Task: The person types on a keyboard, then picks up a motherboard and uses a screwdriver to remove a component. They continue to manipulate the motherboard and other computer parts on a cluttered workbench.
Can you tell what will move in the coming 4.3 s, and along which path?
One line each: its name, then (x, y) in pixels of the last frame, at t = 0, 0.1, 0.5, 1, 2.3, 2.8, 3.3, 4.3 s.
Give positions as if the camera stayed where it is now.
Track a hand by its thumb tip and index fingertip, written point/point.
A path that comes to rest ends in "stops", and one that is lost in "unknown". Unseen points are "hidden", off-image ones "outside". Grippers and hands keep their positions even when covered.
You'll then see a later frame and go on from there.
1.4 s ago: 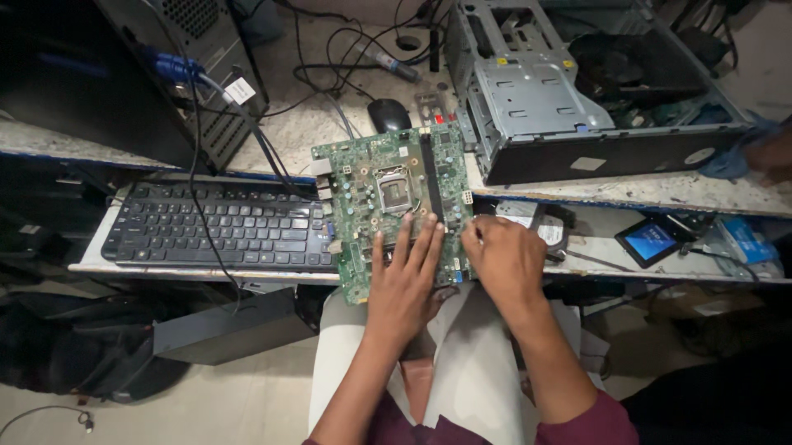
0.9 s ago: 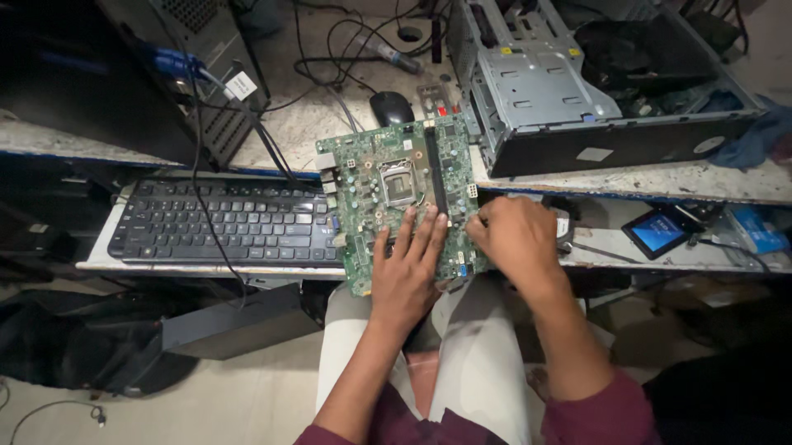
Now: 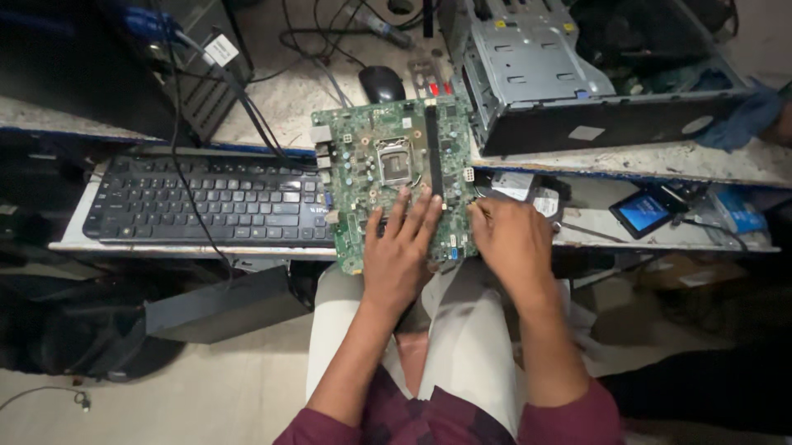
power cable with yellow and black wires: (480, 195) (478, 205) (489, 216) (478, 196) (562, 231) (571, 229) (570, 235) (564, 231)
right hand: (472, 210)/(477, 215) (476, 212)/(479, 212) (503, 230)/(492, 236) (483, 180)/(491, 177) (464, 204)/(481, 210) (464, 199)/(479, 210) (464, 205)/(482, 201) (466, 204)/(480, 210)

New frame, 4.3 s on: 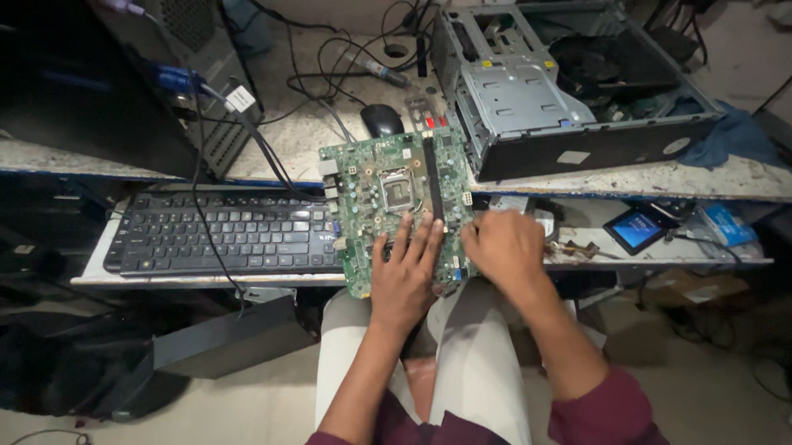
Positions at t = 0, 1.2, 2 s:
green motherboard: (397, 209) (401, 208) (410, 218)
power cable with yellow and black wires: (561, 250) (572, 271) (479, 296)
left hand: (437, 284)/(438, 222) (451, 288)/(443, 231) (433, 335)/(375, 282)
right hand: (466, 229)/(479, 233) (478, 230)/(482, 227) (493, 212)/(477, 211)

